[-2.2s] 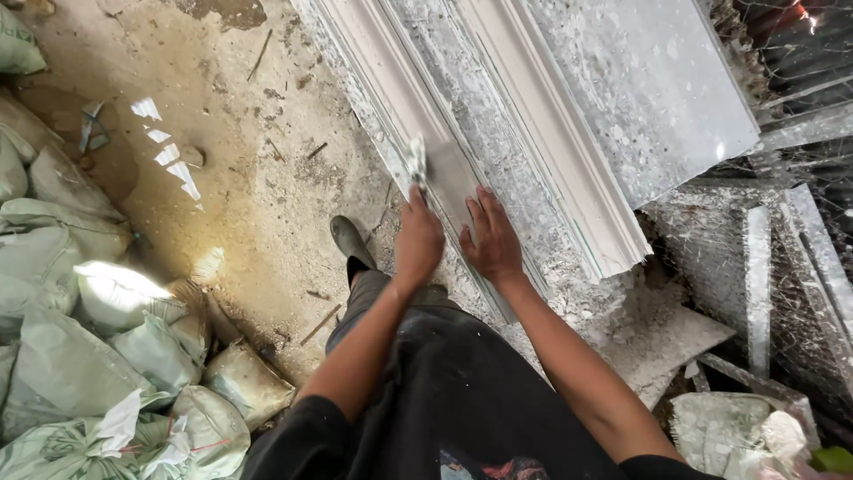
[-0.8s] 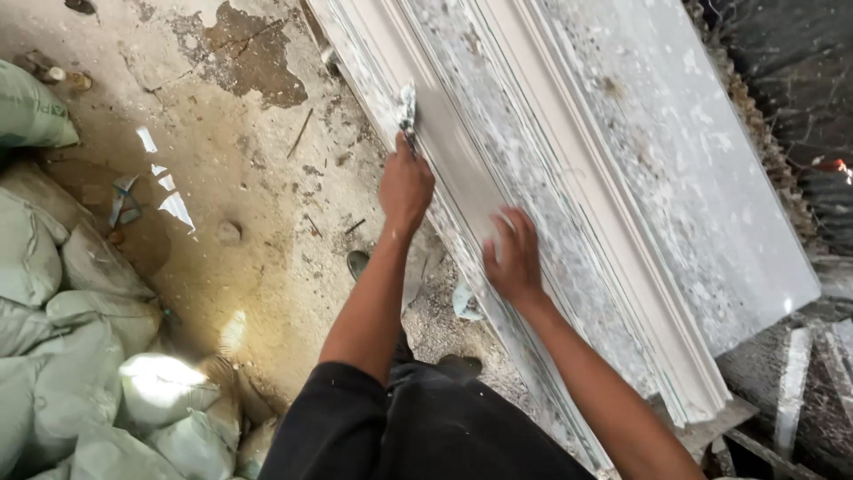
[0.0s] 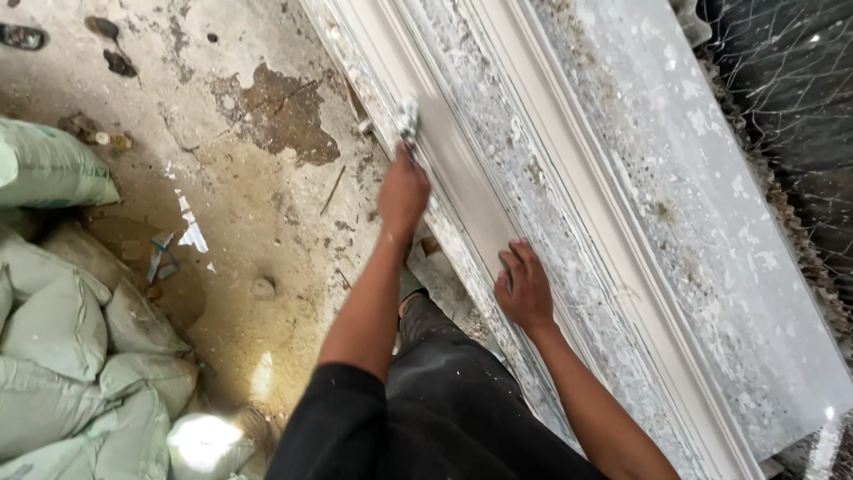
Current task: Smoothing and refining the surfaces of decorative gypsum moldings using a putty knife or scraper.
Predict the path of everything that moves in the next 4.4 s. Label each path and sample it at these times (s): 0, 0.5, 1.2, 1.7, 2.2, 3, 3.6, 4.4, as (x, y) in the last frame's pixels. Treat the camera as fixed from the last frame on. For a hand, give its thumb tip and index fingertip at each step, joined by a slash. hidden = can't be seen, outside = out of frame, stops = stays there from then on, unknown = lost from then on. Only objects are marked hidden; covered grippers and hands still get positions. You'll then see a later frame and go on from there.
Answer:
purple-handled putty knife: (408, 133) (365, 44) outside outside outside outside outside outside
left hand: (414, 158)/(400, 143) (375, 76)/(358, 64) (341, 11)/outside outside outside outside outside outside
right hand: (503, 273)/(504, 251) (467, 191)/(468, 173) (380, 54)/(383, 19) outside outside outside outside outside

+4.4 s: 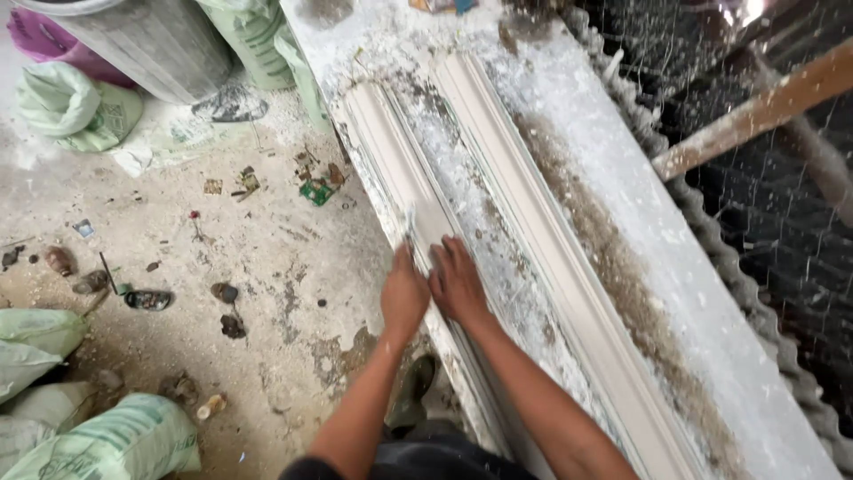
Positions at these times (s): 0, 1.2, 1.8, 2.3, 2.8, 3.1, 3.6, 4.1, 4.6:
purple-handled putty knife: (407, 236) (356, 126) (352, 121) (342, 116) (328, 98) (346, 143) (452, 85) (416, 46) (408, 56)
left hand: (417, 270)/(404, 244) (356, 160)/(351, 138) (352, 143)/(349, 121) (343, 145)/(341, 122) (332, 113)/(326, 93) (346, 168)/(330, 142) (438, 84)/(439, 95) (412, 55)/(413, 47) (415, 62)/(420, 57)
right hand: (433, 273)/(437, 248) (400, 199)/(402, 175) (395, 195)/(398, 172) (386, 193)/(390, 171) (387, 199)/(391, 178) (406, 204)/(410, 186) (440, 116)/(462, 96) (452, 42)/(455, 45) (461, 53)/(451, 63)

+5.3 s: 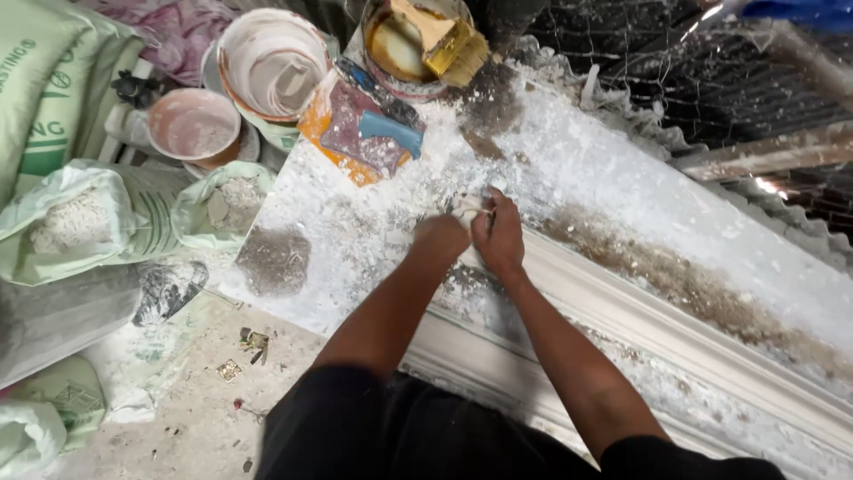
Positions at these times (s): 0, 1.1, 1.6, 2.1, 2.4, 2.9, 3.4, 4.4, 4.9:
purple-handled putty knife: hidden (457, 211) (421, 316) (479, 376) (551, 295) (603, 245) (580, 237) (536, 218) (586, 230)
left hand: (444, 243)/(443, 237) (444, 225)/(434, 232) (440, 327)/(416, 309) (477, 369)/(484, 362) (546, 298)/(537, 302) (573, 248)/(572, 232) (555, 241)/(556, 224) (498, 221)/(500, 211) (558, 237)/(575, 202)
right hand: (481, 218)/(492, 201) (486, 219)/(494, 233) (501, 227)/(499, 224) (532, 342)/(518, 322) (562, 325)/(555, 285) (621, 259)/(600, 236) (594, 252)/(577, 229) (551, 232)/(535, 209) (591, 247)/(585, 220)

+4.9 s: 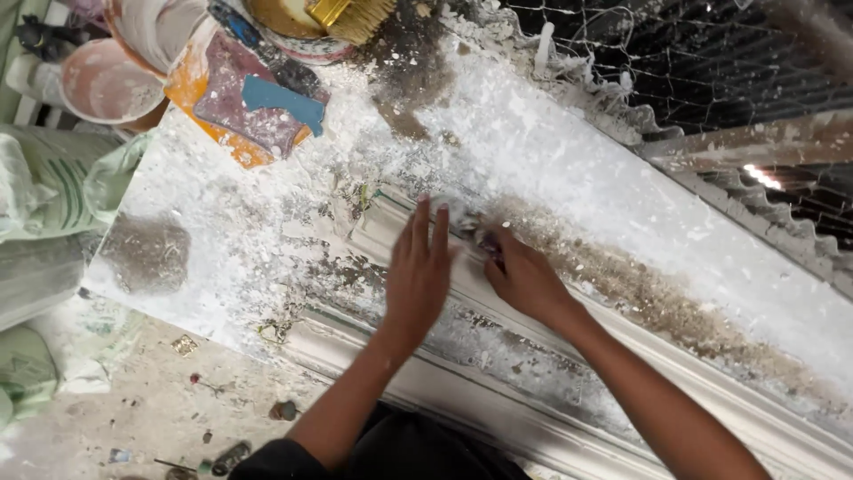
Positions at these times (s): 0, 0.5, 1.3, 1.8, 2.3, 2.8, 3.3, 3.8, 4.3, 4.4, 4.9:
purple-handled putty knife: (482, 240) (415, 233) (470, 259) (768, 419) (811, 450) outside outside outside outside outside outside
left hand: (438, 251)/(451, 212) (402, 238)/(420, 225) (458, 252)/(481, 252) (772, 422)/(766, 411) (812, 458)/(810, 441) outside outside outside outside outside outside
right hand: (484, 262)/(486, 227) (602, 380)/(630, 365) (653, 440)/(676, 422) (634, 444)/(657, 432) outside outside outside outside outside outside outside

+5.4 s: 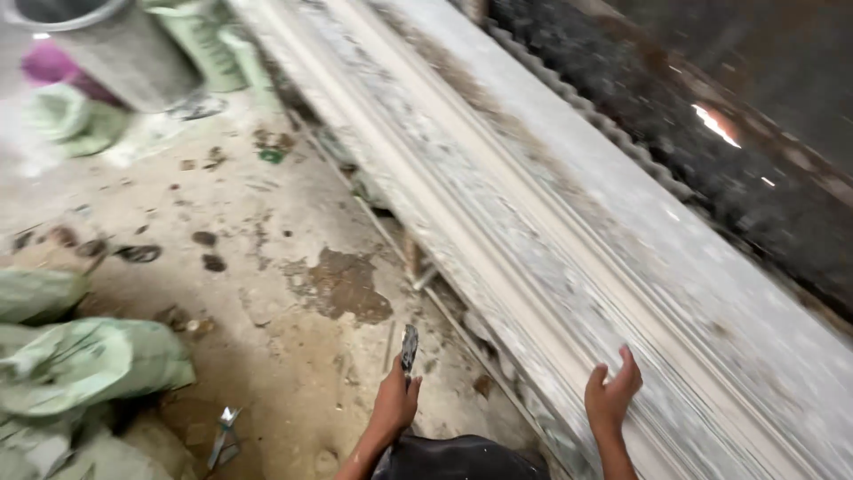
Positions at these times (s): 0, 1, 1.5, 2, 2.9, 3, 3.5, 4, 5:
purple-handled putty knife: (408, 360) (300, 101) outside outside outside outside outside outside (352, 8)
left hand: (421, 377)/(405, 359) (308, 104)/(295, 95) outside outside outside outside outside outside (335, 5)/(343, 11)
right hand: (601, 367)/(625, 349) (405, 74)/(413, 70) (405, 49)/(418, 45) (402, 41)/(414, 37) (404, 40)/(415, 35) (406, 45)/(417, 40) (361, 69)/(381, 71) (359, 77)/(380, 87) (356, 84)/(377, 92)

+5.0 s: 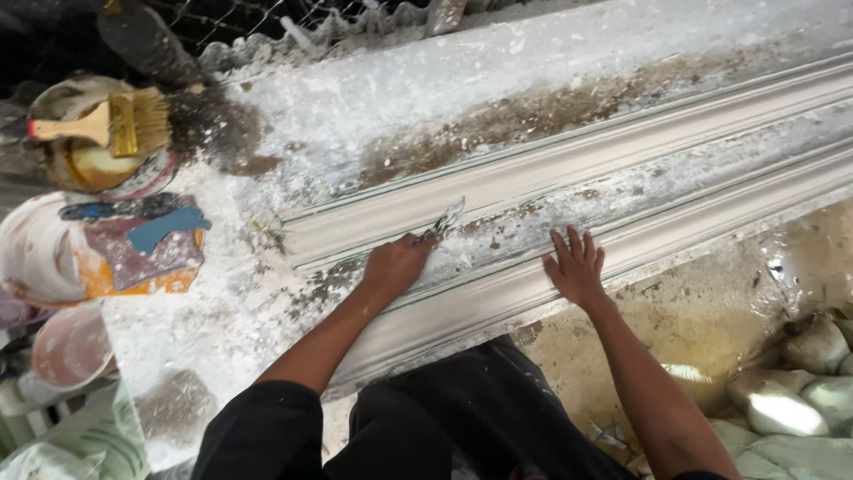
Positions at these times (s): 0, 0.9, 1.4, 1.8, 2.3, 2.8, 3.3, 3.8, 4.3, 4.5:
purple-handled putty knife: (437, 228) (500, 204) (655, 160) (712, 137) (793, 110) (811, 103) outside outside outside outside
left hand: (421, 254)/(432, 243) (491, 224)/(500, 211) (641, 186)/(650, 171) (700, 158)/(704, 146) (778, 130)/(785, 121) (800, 126)/(805, 115) outside outside outside outside
right hand: (545, 258)/(554, 232) (631, 247)/(652, 219) (701, 222)/(712, 195) (733, 214)/(735, 189) (837, 162)/(842, 143) outside outside outside outside outside

